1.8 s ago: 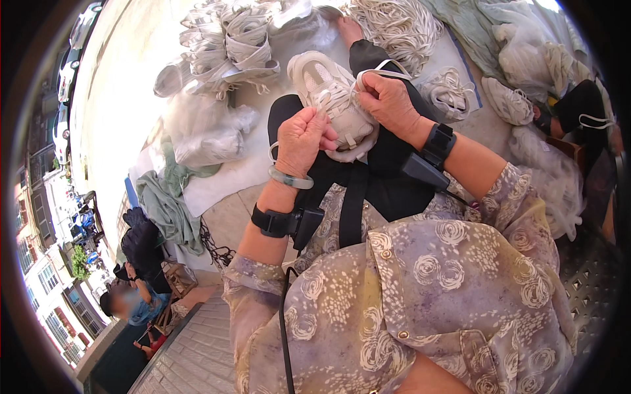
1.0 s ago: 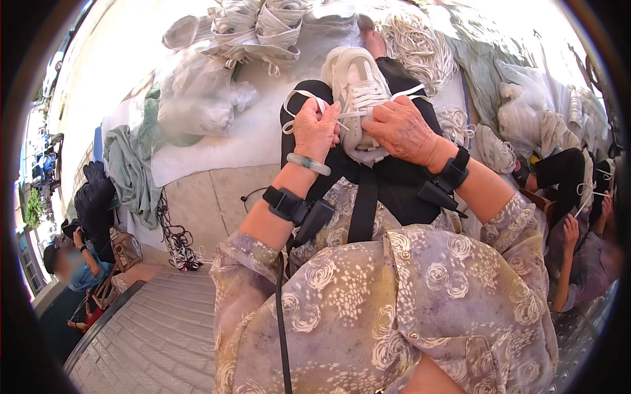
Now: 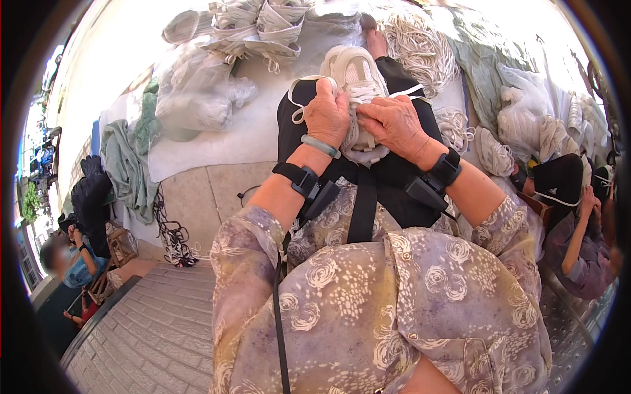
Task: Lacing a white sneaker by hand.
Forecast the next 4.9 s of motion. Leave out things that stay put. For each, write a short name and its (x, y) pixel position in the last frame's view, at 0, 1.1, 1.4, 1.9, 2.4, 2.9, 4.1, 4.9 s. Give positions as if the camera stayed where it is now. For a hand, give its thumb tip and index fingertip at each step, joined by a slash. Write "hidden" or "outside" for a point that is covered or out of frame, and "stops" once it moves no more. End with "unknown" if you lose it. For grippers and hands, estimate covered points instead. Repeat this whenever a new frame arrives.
white shoelace: (361, 95) (352, 96) (350, 95) (374, 116) (367, 115) (368, 119) (376, 97) (355, 110)
left hand: (344, 92)/(331, 92) (351, 130)/(346, 116) (346, 121)/(348, 106) (349, 125)/(344, 110) (330, 104)/(332, 102) (344, 92)/(341, 113) (371, 115)/(371, 105) (253, 174)/(251, 171)
right hand: (365, 123)/(362, 114) (360, 117)/(360, 116) (363, 117)/(361, 119) (484, 172)/(486, 173) (412, 136)/(411, 127) (435, 154)/(435, 149) (379, 118)/(382, 117) (386, 121)/(384, 101)

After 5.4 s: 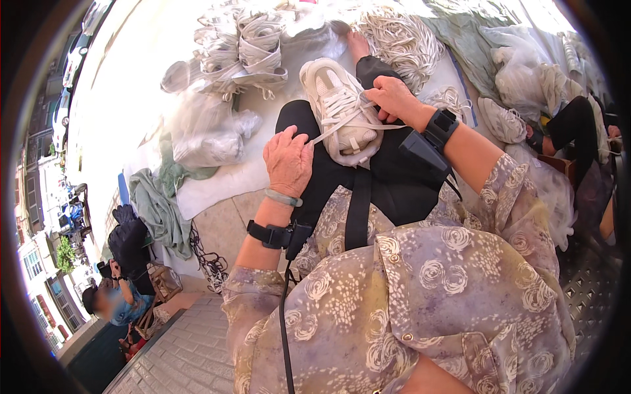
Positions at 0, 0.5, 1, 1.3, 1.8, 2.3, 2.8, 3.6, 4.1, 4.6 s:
white shoelace: (342, 118) (348, 118) (349, 118) (350, 118) (346, 121) (347, 118) (348, 118) (349, 118) (353, 108) (355, 109)
left hand: (305, 147)/(301, 139) (320, 160)/(315, 159) (310, 185)/(304, 187) (314, 180)/(308, 179) (322, 161)/(315, 164) (303, 189)/(300, 193) (272, 199)/(273, 197) (334, 154)/(334, 163) (317, 116)/(323, 124) (322, 125)/(325, 124)
right hand: (369, 95)/(375, 98) (373, 98)/(369, 98) (372, 107)/(368, 104) (381, 104)/(371, 103) (379, 129)/(382, 128) (417, 105)/(417, 104) (469, 104)/(469, 103) (385, 122)/(388, 131) (379, 99)/(376, 102) (381, 97)/(380, 98)

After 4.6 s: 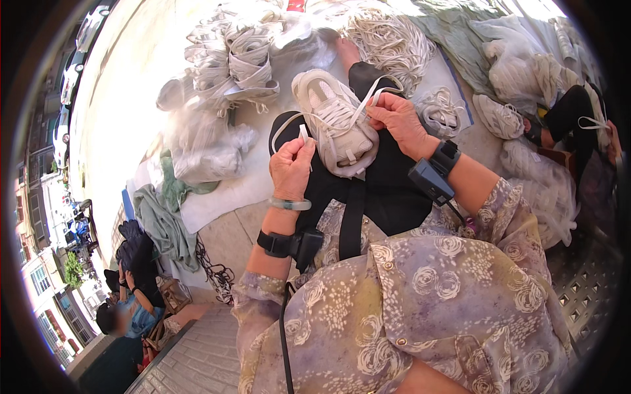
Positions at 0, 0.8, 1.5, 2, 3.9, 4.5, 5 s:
white shoelace: (342, 123) (340, 120) (339, 120) (339, 119) (348, 134) (345, 112) (354, 110)
left hand: (311, 142)/(314, 141) (316, 135)/(312, 136) (318, 133)/(315, 133) (326, 131)/(315, 132) (329, 153)/(324, 137) (347, 128)/(346, 121) (354, 125)/(349, 116)
right hand: (367, 108)/(367, 110) (365, 114)/(370, 110) (366, 139)/(365, 114) (368, 138)/(370, 112) (472, 143)/(474, 141) (355, 130)/(357, 116) (360, 121)/(358, 118)

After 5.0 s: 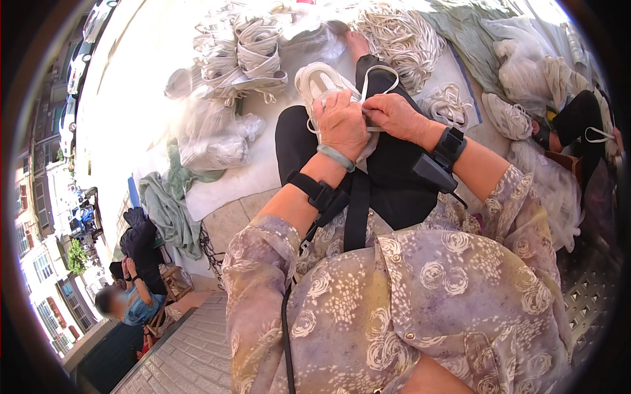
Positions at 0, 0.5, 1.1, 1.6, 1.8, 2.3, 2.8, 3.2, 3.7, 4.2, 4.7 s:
white shoelace: (363, 101) (342, 119) (343, 122) (341, 118) (341, 118) (342, 120) (342, 120) (343, 122) (341, 122) (348, 118) (354, 111)
left hand: (362, 117)/(357, 108) (277, 194)/(273, 194) (308, 127)/(299, 122) (314, 122)/(317, 120) (312, 125)/(317, 123) (311, 117)/(320, 118) (316, 151)/(309, 130) (302, 164)/(300, 162) (263, 201)/(262, 200) (364, 155)/(366, 145) (363, 146)/(366, 135)
right hand: (368, 113)/(366, 110) (371, 121)/(364, 110) (372, 116)/(371, 107) (367, 97)/(370, 107) (367, 97)/(373, 110) (397, 128)/(398, 125) (442, 117)/(440, 111) (470, 111)/(466, 100) (483, 121)/(481, 115) (448, 137)/(449, 149) (382, 136)/(386, 140)

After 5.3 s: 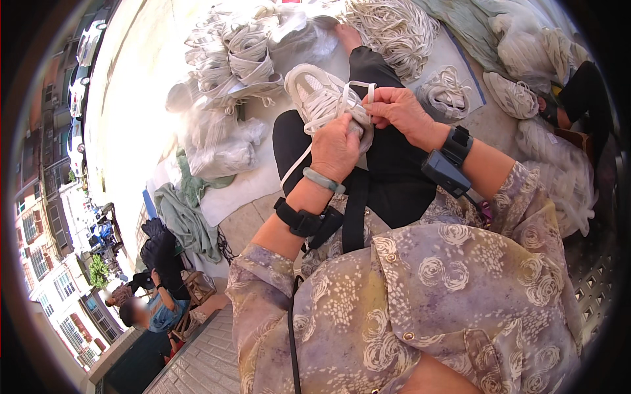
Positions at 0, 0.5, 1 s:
right hand: (365, 103)/(365, 109) (357, 98)/(356, 98) (355, 102)/(362, 104)

